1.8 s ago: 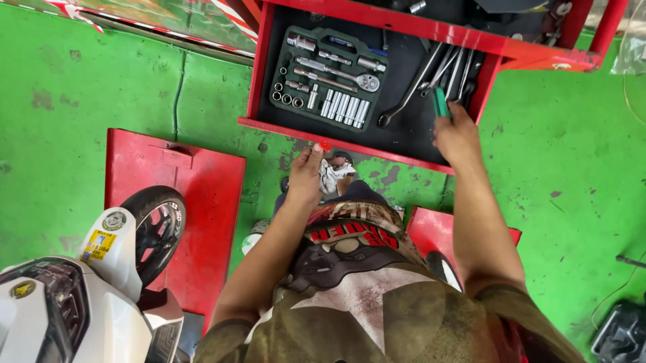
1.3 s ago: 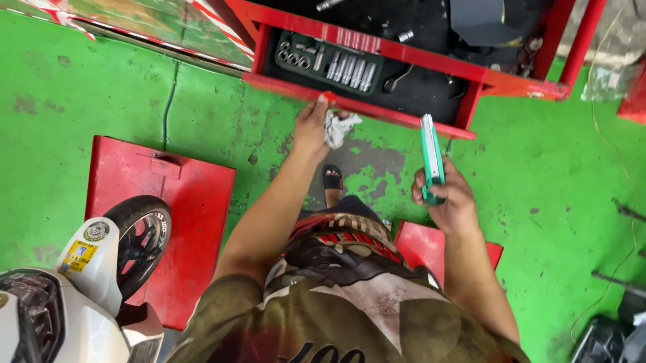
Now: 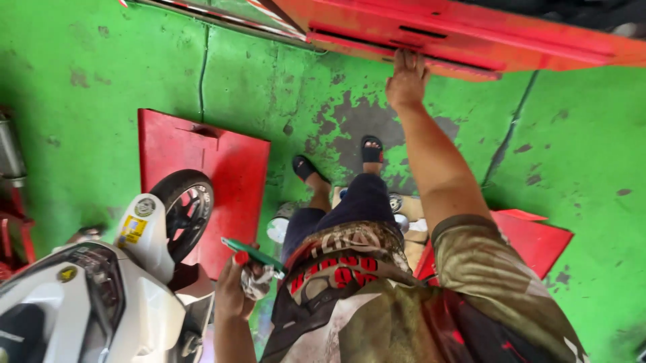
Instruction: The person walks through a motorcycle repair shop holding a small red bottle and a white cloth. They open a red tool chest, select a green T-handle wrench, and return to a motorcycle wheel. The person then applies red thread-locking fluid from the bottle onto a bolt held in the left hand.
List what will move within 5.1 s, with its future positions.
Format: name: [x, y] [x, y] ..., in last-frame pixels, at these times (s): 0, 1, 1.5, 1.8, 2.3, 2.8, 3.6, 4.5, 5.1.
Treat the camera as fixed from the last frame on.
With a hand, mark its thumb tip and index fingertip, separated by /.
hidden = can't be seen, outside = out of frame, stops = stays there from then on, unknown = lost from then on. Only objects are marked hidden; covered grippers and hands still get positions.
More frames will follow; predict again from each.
green utility knife: [252, 253] [233, 240] [240, 250] [236, 255] [239, 244] [240, 247] [234, 246] [187, 178] outside
small red plastic cap tool: [241, 258] [224, 249] [229, 263] [228, 271] [227, 258] [229, 261] [236, 251] [198, 174] outside
crumpled white cloth: [256, 283] [236, 269] [241, 281] [240, 288] [237, 275] [240, 279] [250, 271] [217, 188] outside
red drawer of screwdrivers and hex keys: [404, 55] [378, 94] [367, 91] [367, 91] [367, 91] [367, 91] [367, 91] [367, 91] hidden
left hand: [239, 256]/[255, 247] [222, 249]/[238, 241] [228, 261]/[244, 253] [227, 269]/[241, 262] [227, 254]/[241, 249] [228, 258]/[243, 253] [233, 248]/[251, 243] [194, 178]/[205, 166] outside
right hand: [389, 80]/[400, 49] [370, 137]/[376, 129] [321, 87]/[331, 95] [329, 80]/[332, 87] [339, 84]/[348, 83] [326, 92]/[328, 86] [349, 144]/[356, 153] [66, 34]/[81, 31] outside

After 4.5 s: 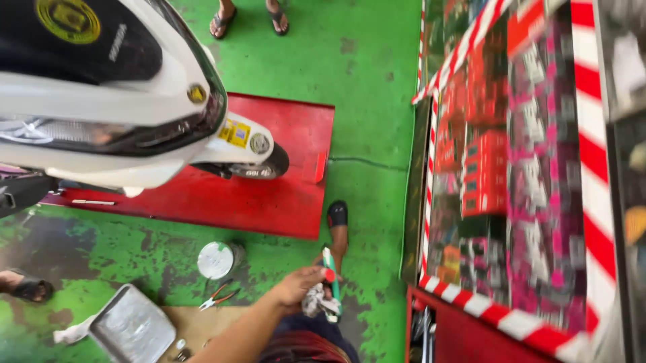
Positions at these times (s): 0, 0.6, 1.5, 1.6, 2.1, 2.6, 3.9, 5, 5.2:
green utility knife: [331, 276] outside outside outside outside outside outside outside outside
small red plastic cap tool: [329, 275] outside outside outside outside outside outside outside outside
crumpled white cloth: [318, 302] [371, 20] outside outside outside outside outside outside outside
flat screwdriver: hidden [387, 85] outside outside outside outside outside outside outside
left hand: [326, 274]/[337, 280] outside/[366, 10] outside outside outside outside outside outside outside
right hand: [529, 311]/[504, 275] [380, 64]/[373, 59] outside outside outside outside outside outside outside

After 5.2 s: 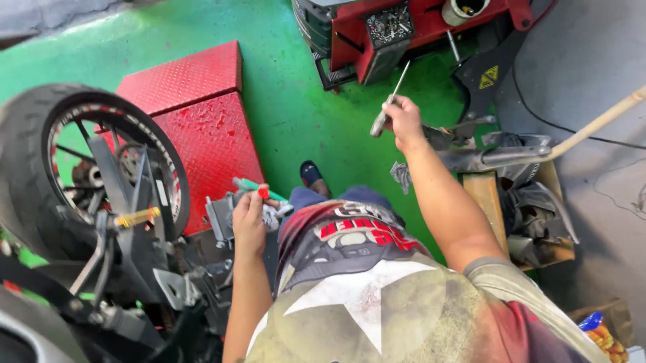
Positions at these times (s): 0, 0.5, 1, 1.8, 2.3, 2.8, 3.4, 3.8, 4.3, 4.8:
green utility knife: [258, 190] outside outside outside outside outside outside hidden hidden hidden
small red plastic cap tool: [263, 193] [234, 23] outside outside outside outside outside outside outside outside
crumpled white cloth: [273, 215] [239, 49] outside outside outside outside outside outside outside outside
flat screwdriver: [390, 103] outside outside hidden hidden hidden hidden hidden hidden hidden
left hand: [258, 191]/[269, 188] [229, 12]/[242, 23] outside outside outside outside outside outside outside outside
right hand: [384, 102]/[387, 96] outside outside outside outside/[356, 5] outside outside outside outside outside

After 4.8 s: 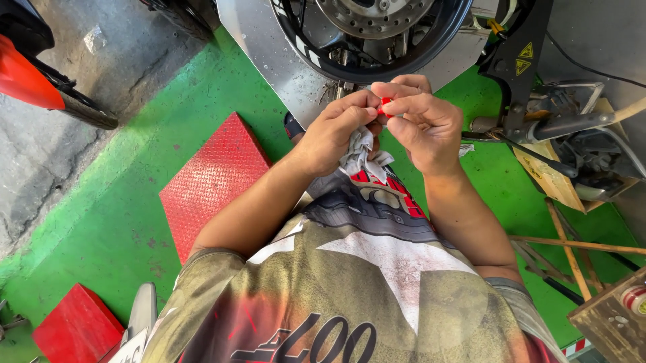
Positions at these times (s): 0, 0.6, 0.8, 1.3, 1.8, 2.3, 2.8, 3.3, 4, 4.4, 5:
small red plastic cap tool: [385, 106] [389, 106] [388, 109] [392, 108] [391, 111] [393, 114] [387, 113] [385, 112] [390, 113] [418, 128] [426, 148]
crumpled white cloth: [360, 153] [362, 152] [360, 155] [364, 157] [364, 160] [365, 162] [362, 158] [359, 160] [356, 159] [360, 156] [367, 165]
metal valve stem: hidden hidden hidden hidden hidden hidden [377, 116] [374, 115] [376, 117] [373, 133] [386, 129]
left hand: [373, 111]/[384, 116] [375, 108]/[383, 118] [375, 106]/[382, 118] [378, 108]/[386, 118] [380, 109]/[387, 122] [380, 112]/[388, 125] [376, 116]/[383, 125] [372, 118]/[380, 126] [370, 117]/[381, 123] [371, 134]/[389, 125] [384, 136]/[403, 121]
right hand: [390, 120]/[385, 110] [383, 116]/[391, 103] [387, 124]/[391, 111] [388, 125]/[398, 112] [393, 121]/[405, 121] [395, 128]/[398, 114] [388, 129]/[393, 117] [385, 127]/[390, 117] [394, 124]/[396, 119] [425, 136]/[419, 117] [392, 130]/[392, 118]

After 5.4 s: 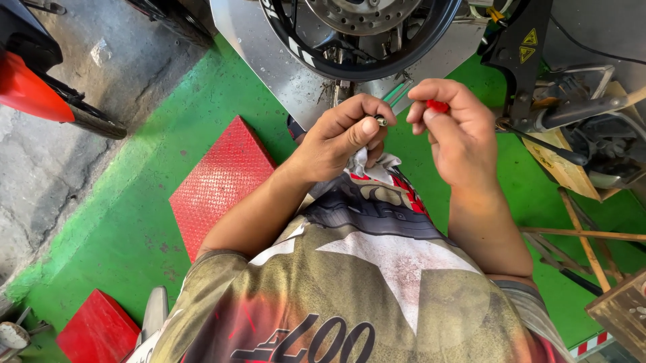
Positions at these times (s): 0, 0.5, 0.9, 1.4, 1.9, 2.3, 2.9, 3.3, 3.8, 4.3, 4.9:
small red plastic cap tool: [437, 107] [419, 123] [420, 116] [417, 117] [418, 114] [422, 112] [427, 104] [428, 108] [431, 116] [438, 116] [446, 120]
crumpled white cloth: [365, 163] [372, 166] [377, 161] [378, 163] [386, 159] [386, 156] [386, 154] [387, 165] [388, 168] [392, 170] [396, 174]
metal valve stem: [381, 120] [387, 127] [389, 123] [390, 124] [395, 118] [396, 114] [401, 108] [407, 116] [411, 117] [415, 119] [419, 122]
left hand: [372, 124]/[393, 122] [381, 133]/[402, 125] [385, 134]/[403, 123] [389, 135]/[405, 125] [393, 126]/[404, 118] [393, 122]/[405, 114] [398, 116]/[409, 114] [402, 121]/[414, 126] [402, 120]/[414, 129] [406, 121]/[418, 130] [409, 125]/[421, 133]
right hand: [426, 110]/[414, 91] [416, 136]/[427, 128] [417, 129]/[425, 113] [410, 134]/[421, 117] [413, 131]/[421, 114] [417, 127]/[430, 112] [423, 121]/[433, 105] [426, 123]/[434, 109] [436, 129]/[441, 117] [444, 131]/[443, 117] [447, 146]/[449, 124]

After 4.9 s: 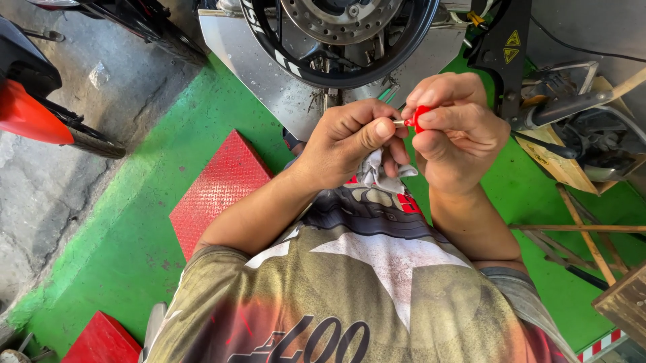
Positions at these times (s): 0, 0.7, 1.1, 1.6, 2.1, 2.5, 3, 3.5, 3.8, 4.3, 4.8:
small red plastic cap tool: [421, 119] [424, 125] [424, 128] [425, 128] [423, 126] [425, 123] [428, 124] [427, 123] [441, 129] [432, 144] [437, 133]
left hand: [388, 126]/[401, 134] [392, 129]/[406, 137] [391, 130]/[405, 139] [392, 131]/[405, 142] [392, 128]/[405, 138] [393, 127]/[406, 138] [394, 125]/[407, 137] [392, 125]/[405, 134] [392, 131]/[411, 135] [392, 137]/[413, 138] [398, 133]/[419, 129]
right hand: [424, 144]/[425, 123] [427, 148]/[425, 128] [426, 153]/[423, 130] [428, 148]/[427, 130] [430, 140]/[428, 127] [435, 138]/[430, 122] [431, 144]/[431, 126] [430, 143]/[436, 125] [446, 148]/[448, 129] [435, 162]/[437, 143] [438, 153]/[441, 133]

